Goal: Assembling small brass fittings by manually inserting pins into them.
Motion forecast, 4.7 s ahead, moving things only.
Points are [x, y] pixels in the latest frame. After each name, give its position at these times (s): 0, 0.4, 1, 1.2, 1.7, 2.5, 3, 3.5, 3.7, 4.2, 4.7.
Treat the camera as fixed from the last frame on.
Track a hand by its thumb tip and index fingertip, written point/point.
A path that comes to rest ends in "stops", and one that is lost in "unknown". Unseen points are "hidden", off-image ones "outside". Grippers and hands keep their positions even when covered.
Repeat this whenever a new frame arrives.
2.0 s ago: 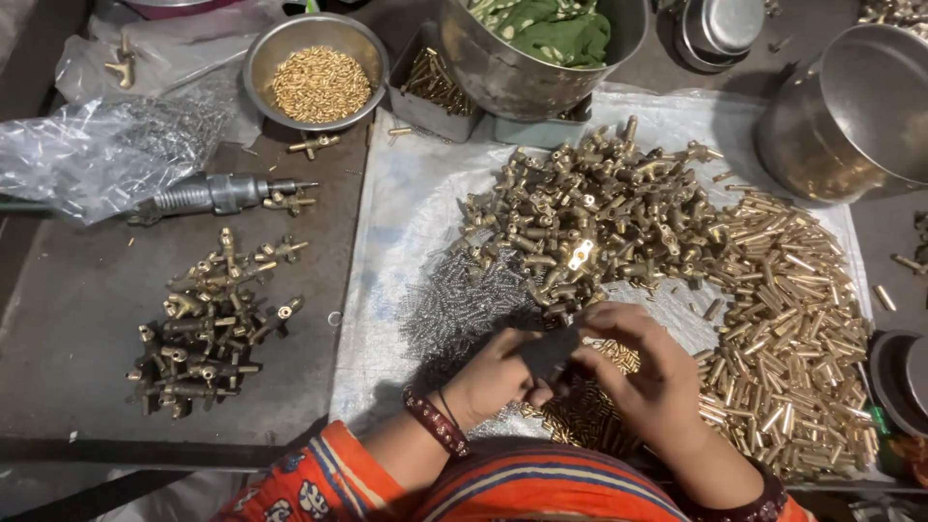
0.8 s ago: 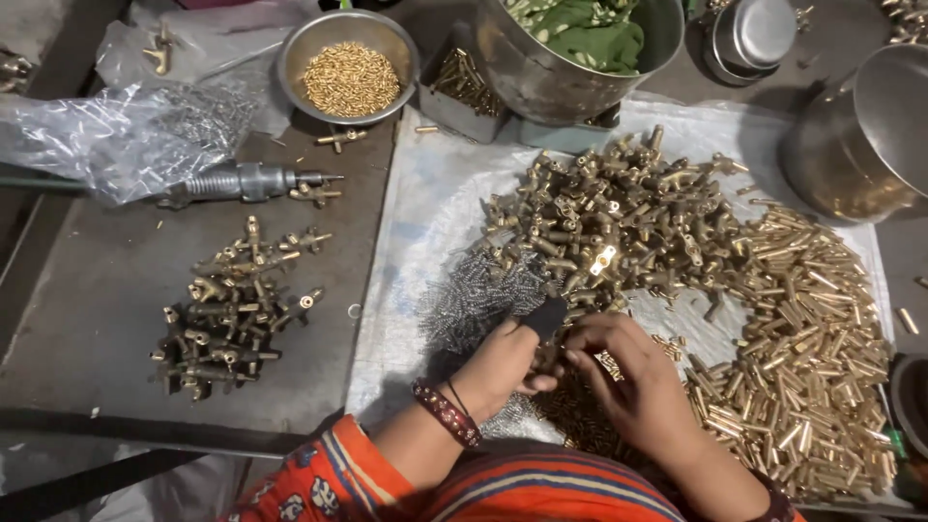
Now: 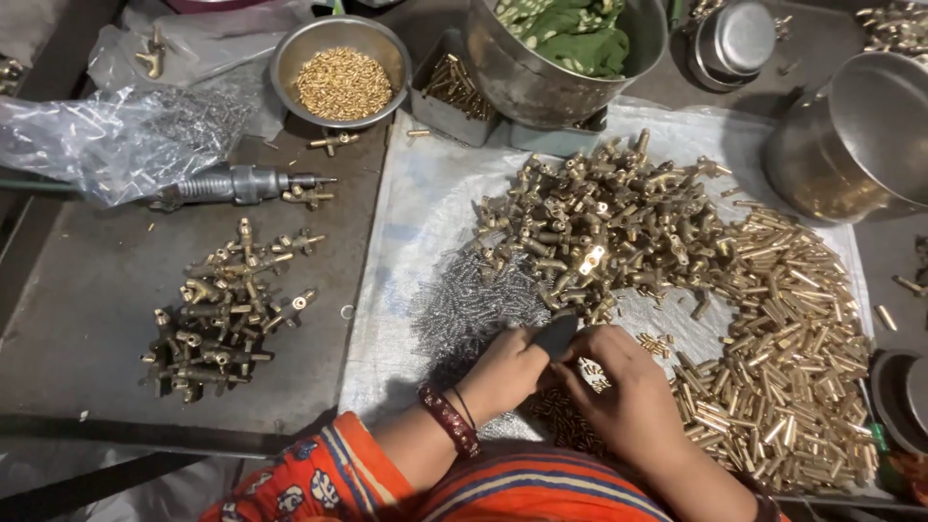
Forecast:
brass valve fitting: hidden hidden [540, 304] [540, 311] [529, 301] [566, 350] [567, 343] [569, 345] [574, 359] [563, 386] hidden
left hand: [553, 342]/[565, 361] [546, 317]/[560, 349] [540, 333]/[557, 308] [554, 324]/[557, 308] [542, 321]/[550, 295] [563, 370]/[573, 335] [566, 371]/[590, 345] [575, 371]/[590, 357] [579, 381]/[587, 359] [581, 357]/[584, 383] [559, 324]/[564, 349]
right hand: [568, 372]/[577, 353] [670, 258]/[692, 240] [591, 402]/[579, 374] [599, 402]/[589, 362] [552, 411]/[540, 377] [594, 358]/[593, 342] [681, 300]/[695, 294] [656, 333]/[644, 314] [609, 339]/[604, 330] [601, 369]/[595, 349] [627, 315]/[627, 302]

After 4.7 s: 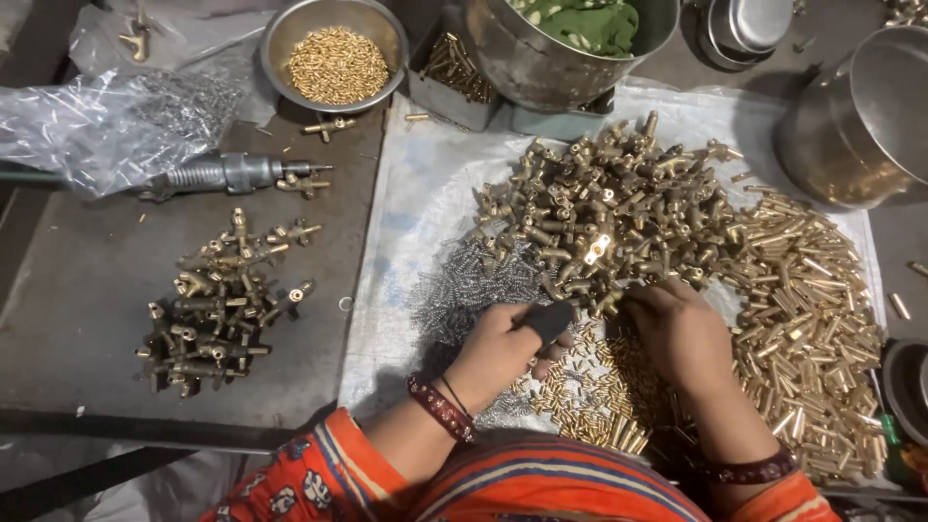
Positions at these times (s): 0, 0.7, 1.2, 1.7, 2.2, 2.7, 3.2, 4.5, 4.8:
brass valve fitting: hidden hidden hidden hidden [602, 300] [549, 303] [525, 296] [562, 349] [566, 357]
left hand: [561, 317]/[567, 343] [546, 299]/[558, 336] [553, 320]/[571, 332] [557, 325]/[577, 325] [580, 355]/[578, 319] [552, 328]/[559, 295] [534, 318]/[546, 291] [570, 368]/[582, 335] [572, 375]/[575, 349]
right hand: [631, 306]/[632, 293] [570, 349]/[579, 328] [568, 361]/[574, 347] [644, 306]/[656, 278] [618, 323]/[616, 289] [586, 354]/[590, 317] [585, 409]/[570, 370] [598, 355]/[590, 334] [601, 373]/[591, 352]

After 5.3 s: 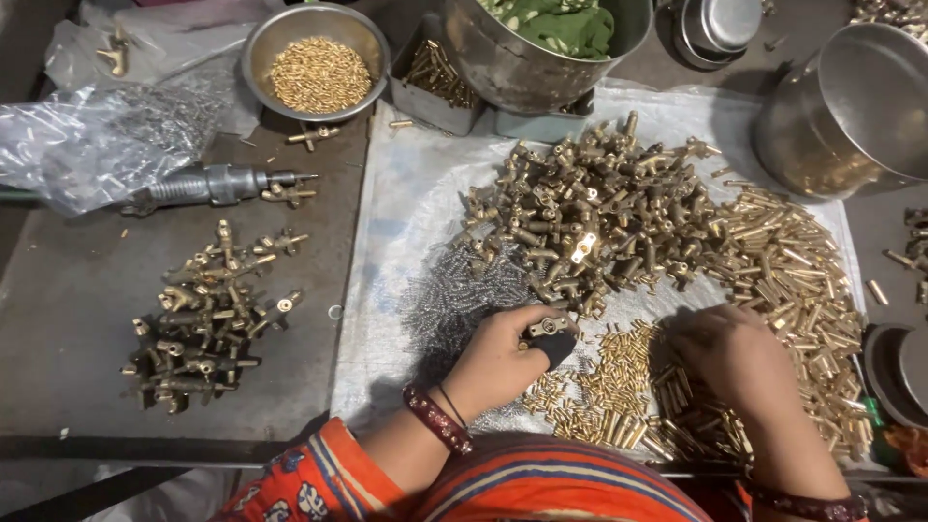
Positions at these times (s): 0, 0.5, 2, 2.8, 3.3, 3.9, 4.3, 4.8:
brass valve fitting: [548, 328] [568, 351] [538, 344] [534, 367] hidden hidden hidden hidden
brass valve fitting: hidden hidden hidden hidden hidden [547, 313] [551, 352] [554, 358]
left hand: [552, 350]/[566, 317] [576, 367]/[572, 342] [541, 301]/[557, 339] [551, 327]/[566, 343] [300, 297]/[275, 260] [535, 348]/[538, 317] [558, 367]/[568, 343] [551, 380]/[555, 356]
right hand: [678, 340]/[683, 324] [602, 324]/[593, 310] [606, 326]/[599, 303] [566, 365]/[576, 347] [642, 311]/[640, 275] [574, 366]/[577, 340] [583, 349]/[580, 326] [581, 365]/[588, 350]

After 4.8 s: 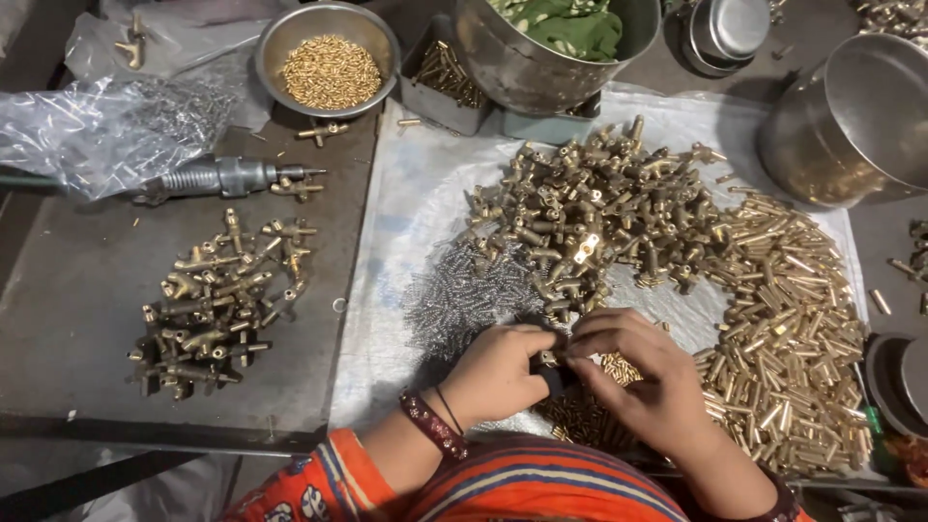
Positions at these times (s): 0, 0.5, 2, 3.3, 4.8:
brass valve fitting: [551, 355] [540, 326] [540, 361] [532, 353] [528, 336]
left hand: [548, 378]/[553, 354] [547, 350]/[561, 328] [556, 334]/[563, 362] [545, 326]/[549, 355] [531, 295]/[544, 340]
right hand: [578, 363]/[585, 348] [685, 361]/[683, 341] [621, 312]/[619, 293] [634, 336]/[625, 316] [611, 343]/[604, 320]

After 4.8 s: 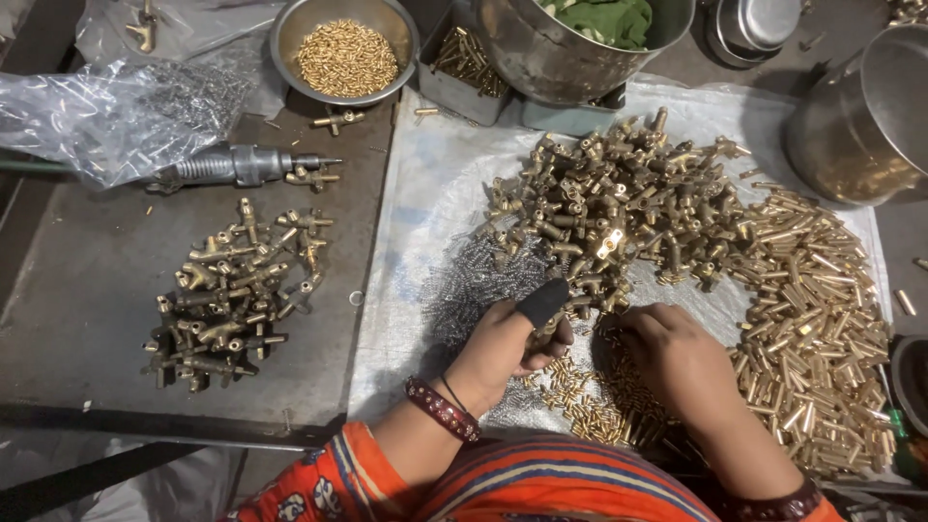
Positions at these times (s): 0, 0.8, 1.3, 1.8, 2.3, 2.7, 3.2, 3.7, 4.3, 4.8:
brass valve fitting: [548, 332] [549, 353] hidden hidden hidden hidden hidden hidden hidden hidden
brass valve fitting: hidden hidden hidden [630, 293] [544, 300] [559, 312] [567, 336] [563, 332] [566, 339] [570, 348]
left hand: [552, 290]/[564, 336] [548, 315]/[564, 332] [556, 319]/[561, 350] [565, 352]/[592, 342] [556, 324]/[567, 304] [558, 339]/[578, 320] [560, 367]/[583, 342] [558, 363]/[580, 332] [558, 365]/[572, 336] [569, 373]/[570, 345]
right hand: [630, 340]/[623, 316] [572, 352]/[574, 329] [648, 308]/[655, 292] [646, 307]/[649, 290] [598, 342]/[589, 317] [604, 348]/[604, 329] [606, 348]/[598, 334] [608, 341]/[608, 324] [618, 336]/[621, 315] [592, 360]/[597, 341]

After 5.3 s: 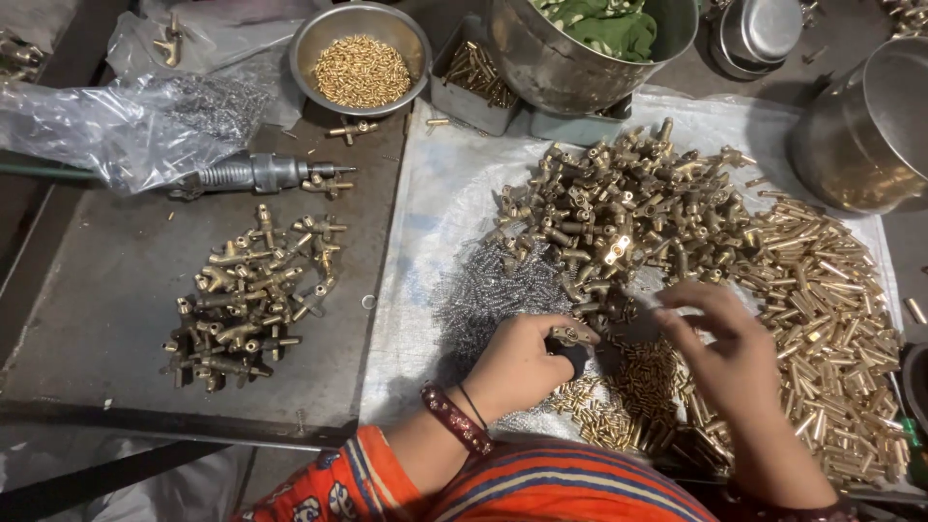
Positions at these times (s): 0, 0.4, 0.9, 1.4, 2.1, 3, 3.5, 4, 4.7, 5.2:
brass valve fitting: [574, 334] [567, 331] [559, 337] [511, 376] [497, 385] [501, 393] [505, 394] [503, 396] [551, 397] [548, 404]
brass cylindrical pin: hidden hidden hidden hidden hidden hidden hidden hidden [565, 375] [558, 398]
left hand: [570, 363]/[594, 341] [565, 357]/[592, 339] [559, 364]/[578, 335] [521, 397]/[538, 374] [513, 407]/[533, 386] [525, 411]/[536, 392] [528, 414]/[538, 397] [528, 417]/[539, 397] [549, 423]/[569, 392] [545, 432]/[560, 420]
right hand: [659, 318]/[661, 299] [737, 318]/[752, 305] [747, 313]/[752, 308] [759, 306]/[769, 299] [764, 308]/[767, 300] [766, 308]/[774, 304] [766, 309]/[774, 303] [765, 311]/[772, 304] [586, 376]/[572, 353] [574, 410]/[562, 386]

